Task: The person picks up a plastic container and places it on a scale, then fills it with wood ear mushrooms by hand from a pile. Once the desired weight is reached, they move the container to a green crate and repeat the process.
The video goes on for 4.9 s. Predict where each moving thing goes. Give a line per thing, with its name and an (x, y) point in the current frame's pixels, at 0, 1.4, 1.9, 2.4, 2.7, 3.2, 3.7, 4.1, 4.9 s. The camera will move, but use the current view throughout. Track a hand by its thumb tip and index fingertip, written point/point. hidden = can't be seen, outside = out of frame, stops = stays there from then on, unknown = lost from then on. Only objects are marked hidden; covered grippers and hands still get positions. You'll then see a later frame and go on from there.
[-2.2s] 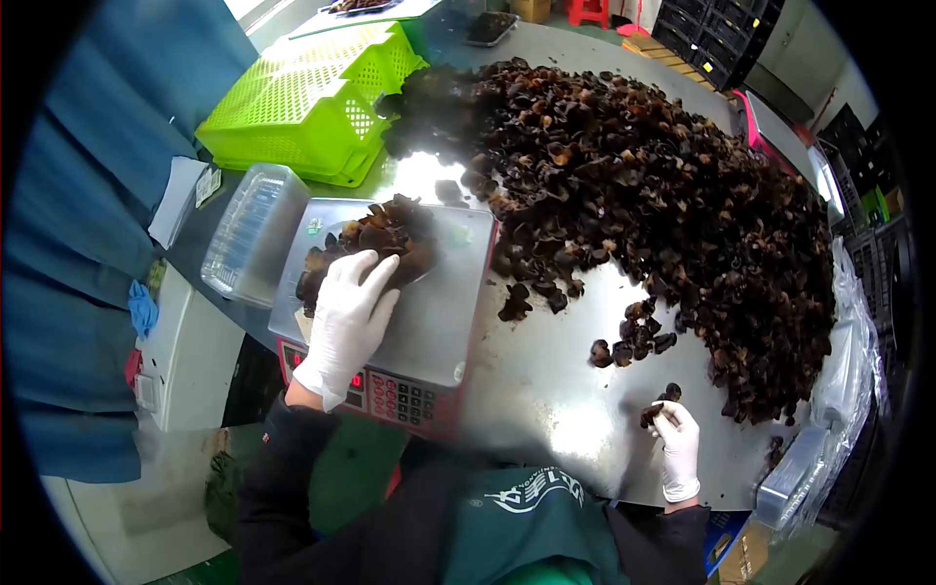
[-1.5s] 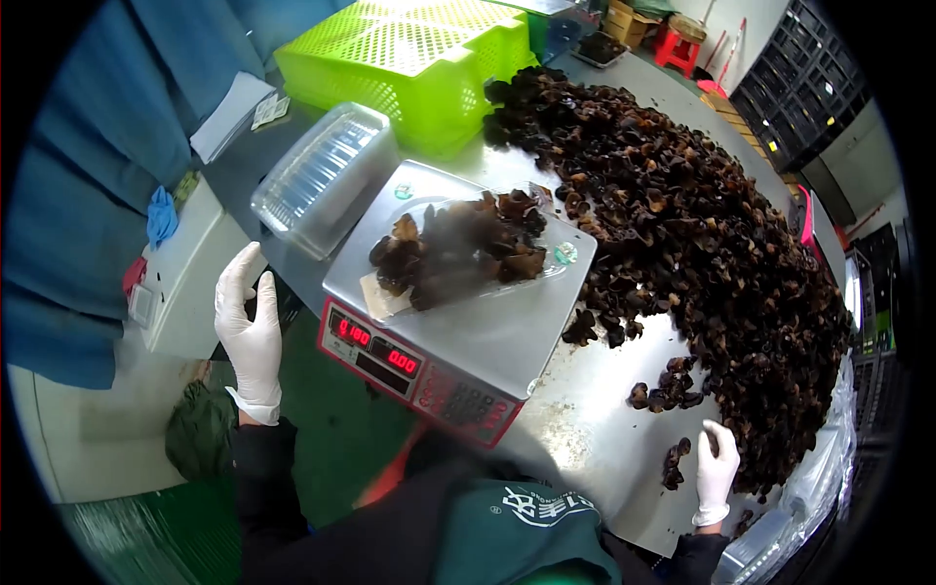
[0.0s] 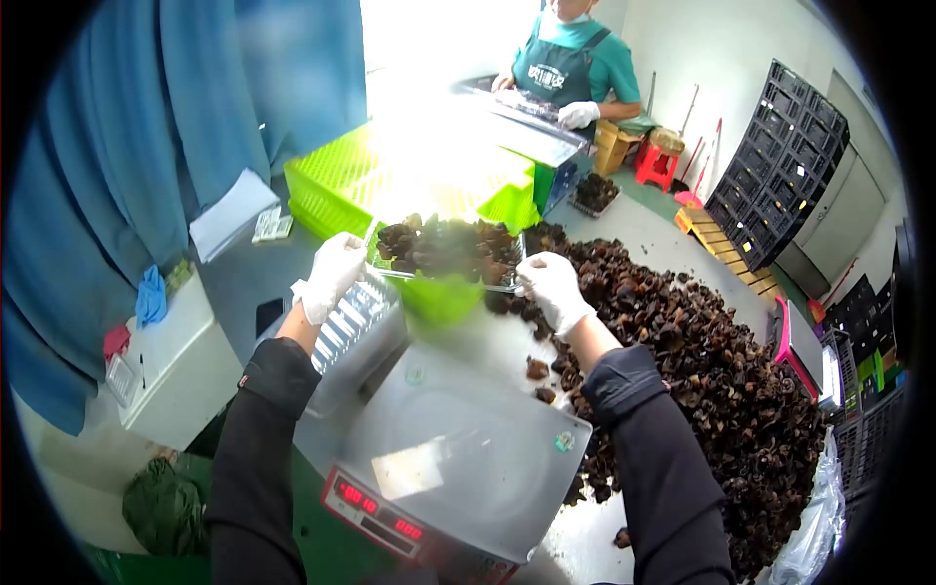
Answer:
clear plastic container: (446, 254) (434, 173) stops
clear plastic container: (345, 322) (375, 329) (463, 453) stops
left hand: (362, 250)/(361, 250) (341, 373)/(338, 377) (583, 565)/(607, 547) (656, 535)/(669, 514) (669, 418)/(682, 385) (676, 441)/(691, 429) (691, 460)/(701, 445) (660, 395)/(634, 379) (656, 498)/(661, 480)
right hand: (519, 266)/(517, 272) outside/(682, 583) (633, 581)/(669, 561) (665, 540)/(682, 516) (694, 457)/(709, 431) (702, 494)/(695, 488) (702, 512)/(698, 496) (698, 520)/(698, 503) (679, 549)/(684, 531)

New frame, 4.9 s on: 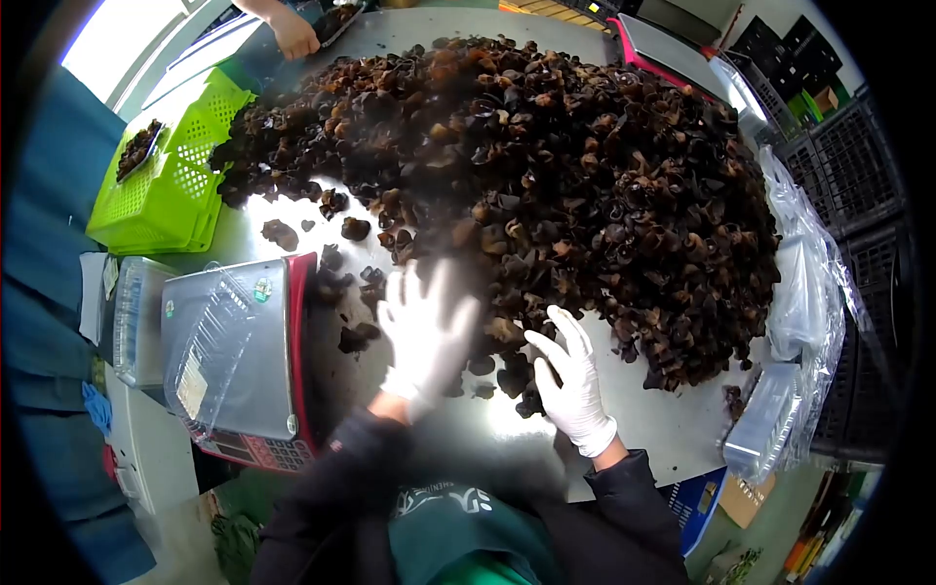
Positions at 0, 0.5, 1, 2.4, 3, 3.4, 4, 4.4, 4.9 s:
clump of large wood ear mushrooms: hidden (508, 407) (496, 418) (494, 414) (500, 416) (597, 445) (558, 462) (556, 475) hidden
left hand: (457, 300)/(449, 274) (456, 456)/(476, 437) (433, 451)/(442, 424) (438, 461)/(441, 415) (409, 413)/(417, 386) (481, 370)/(478, 363) (453, 392)/(459, 394) (482, 401)/(493, 390) (481, 370)/(485, 342)
right hand: (546, 362)/(534, 333) (522, 429)/(520, 391) (523, 411)/(520, 385) (537, 412)/(536, 390) (523, 424)/(523, 413) (617, 451)/(616, 439) (578, 471)/(571, 454) (573, 485)/(570, 474) (635, 490)/(635, 466)

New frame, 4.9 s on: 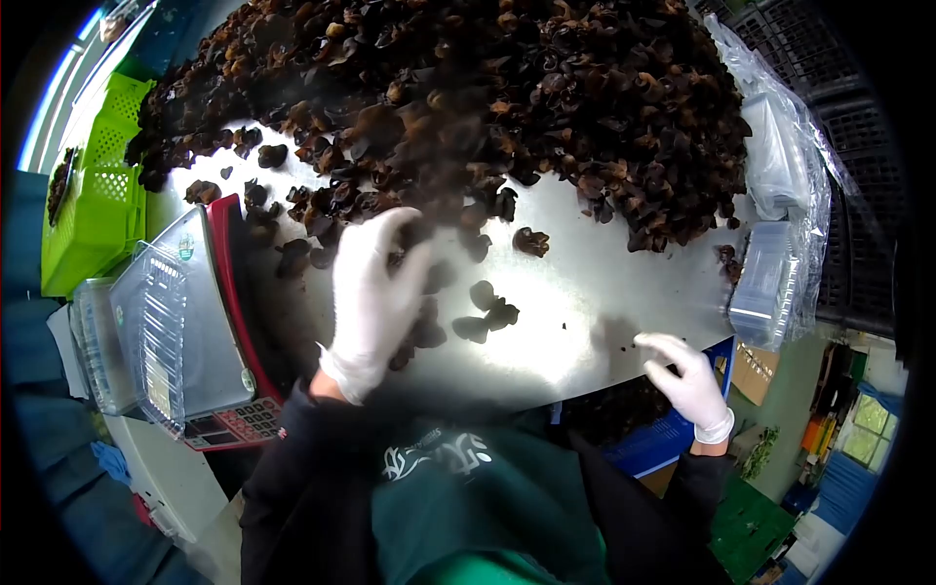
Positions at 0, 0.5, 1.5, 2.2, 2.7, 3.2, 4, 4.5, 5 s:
handful of wood ear mushrooms: hidden hidden hidden hidden hidden hidden (417, 292) (417, 322) (421, 309)
left hand: (429, 253)/(424, 217) (446, 359)/(451, 337) (429, 268)/(424, 254) (369, 285)/(382, 266) (372, 227)/(375, 185) (394, 182)/(411, 149) (403, 367)/(418, 322) (399, 409)/(339, 336) (417, 352)/(384, 254)
right hand: (649, 368)/(641, 340) (629, 328)/(620, 312) (500, 248)/(496, 241) (485, 217)/(466, 210) (419, 275)/(424, 262) (444, 219)/(429, 193) (450, 361)/(431, 339) (477, 380)/(492, 307) (442, 362)/(430, 261)

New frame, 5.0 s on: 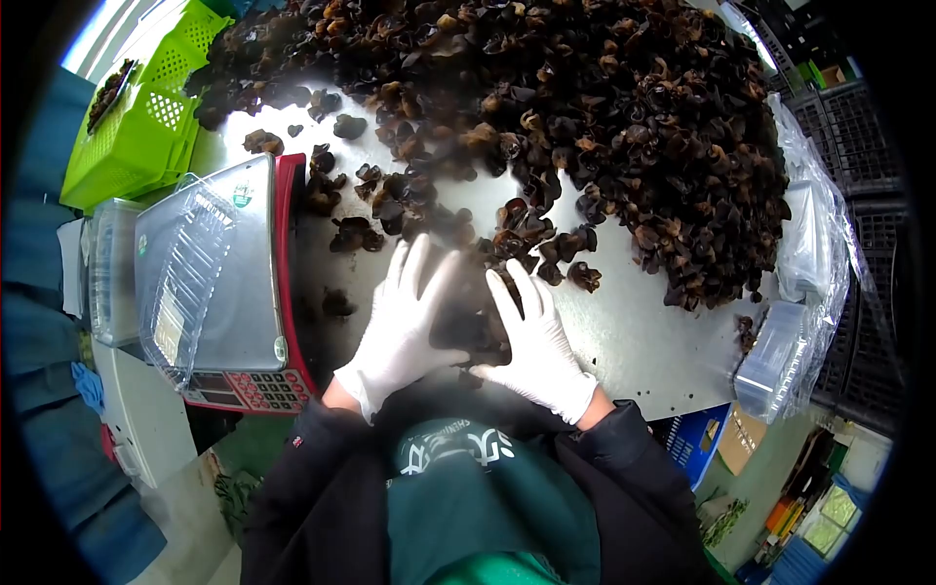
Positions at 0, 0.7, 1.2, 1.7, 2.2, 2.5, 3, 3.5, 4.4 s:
handful of wood ear mushrooms: (468, 316) (472, 297) (175, 265) (187, 284) (192, 278) (192, 278) (192, 278) (192, 278) hidden
handful of wood ear mushrooms: hidden hidden hidden hidden (429, 346) (461, 346) (477, 282) (400, 287) hidden
left hand: (458, 357)/(454, 255) (462, 328)/(476, 255) (182, 293)/(133, 235) (189, 342)/(136, 274) (185, 353)/(123, 307) (434, 408)/(415, 328) (467, 310)/(468, 239) (376, 313)/(366, 247) (192, 339)/(127, 294)
right hand: (478, 371)/(495, 272) (477, 326)/(470, 265) (184, 261)/(139, 228) (191, 300)/(155, 230) (490, 357)/(495, 292) (479, 402)/(505, 328) (484, 309)/(483, 237) (410, 313)/(385, 256) (258, 215)/(237, 174)

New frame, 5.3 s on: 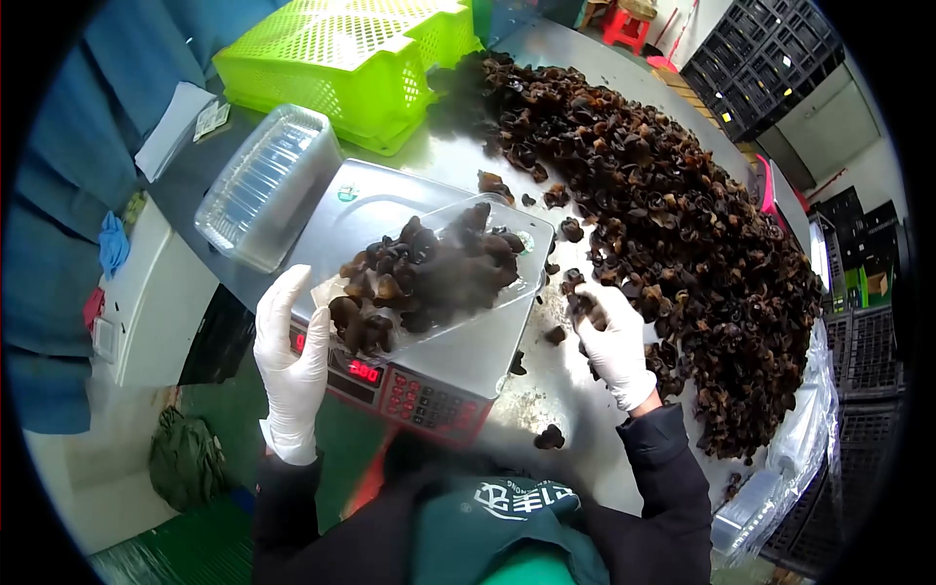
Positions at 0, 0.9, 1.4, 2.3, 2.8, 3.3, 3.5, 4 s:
clear plastic container: (430, 284) (430, 284) (430, 284) (429, 273) (379, 119) (354, 17) stops
left hand: (321, 312)/(304, 273) (306, 317)/(297, 284) (260, 329)/(252, 302) (335, 340)/(326, 314) (276, 160)/(284, 144) (291, 63)/(287, 54) (299, 102)/(292, 89) (269, 196)/(265, 203)
right hand: (583, 317)/(579, 291) (529, 368)/(529, 342) (560, 290)/(559, 263) (528, 260)/(530, 266) (473, 116)/(476, 124) (398, 58)/(391, 48) (395, 71)/(388, 67) (621, 313)/(606, 298)

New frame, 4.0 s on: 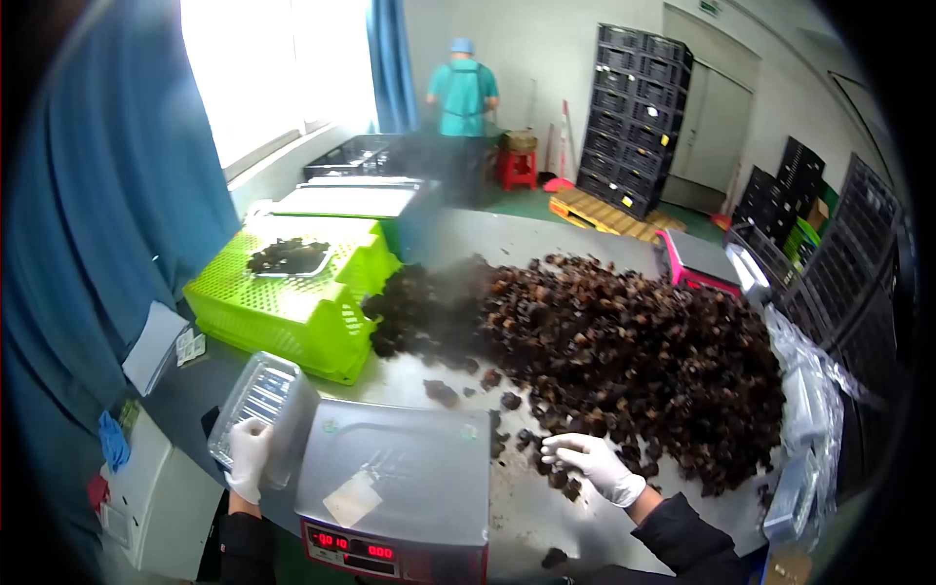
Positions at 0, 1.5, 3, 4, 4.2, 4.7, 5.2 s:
clear plastic container: (256, 409) (381, 461) stops
handful of wood ear mushrooms: hidden hidden (604, 506) (604, 506) (603, 514) (606, 510) (608, 525)
left hand: (268, 429)/(265, 434) (530, 543)/(545, 527) (611, 439)/(614, 419) (599, 446)/(606, 426) (591, 501)/(602, 483) (587, 486)/(591, 462) (599, 523)/(604, 496)
right hand: (557, 450)/(544, 444) (591, 522)/(589, 501) (633, 447)/(623, 432) (617, 450)/(610, 428) (615, 501)/(605, 488) (612, 466)/(603, 457) (604, 484)/(594, 482)

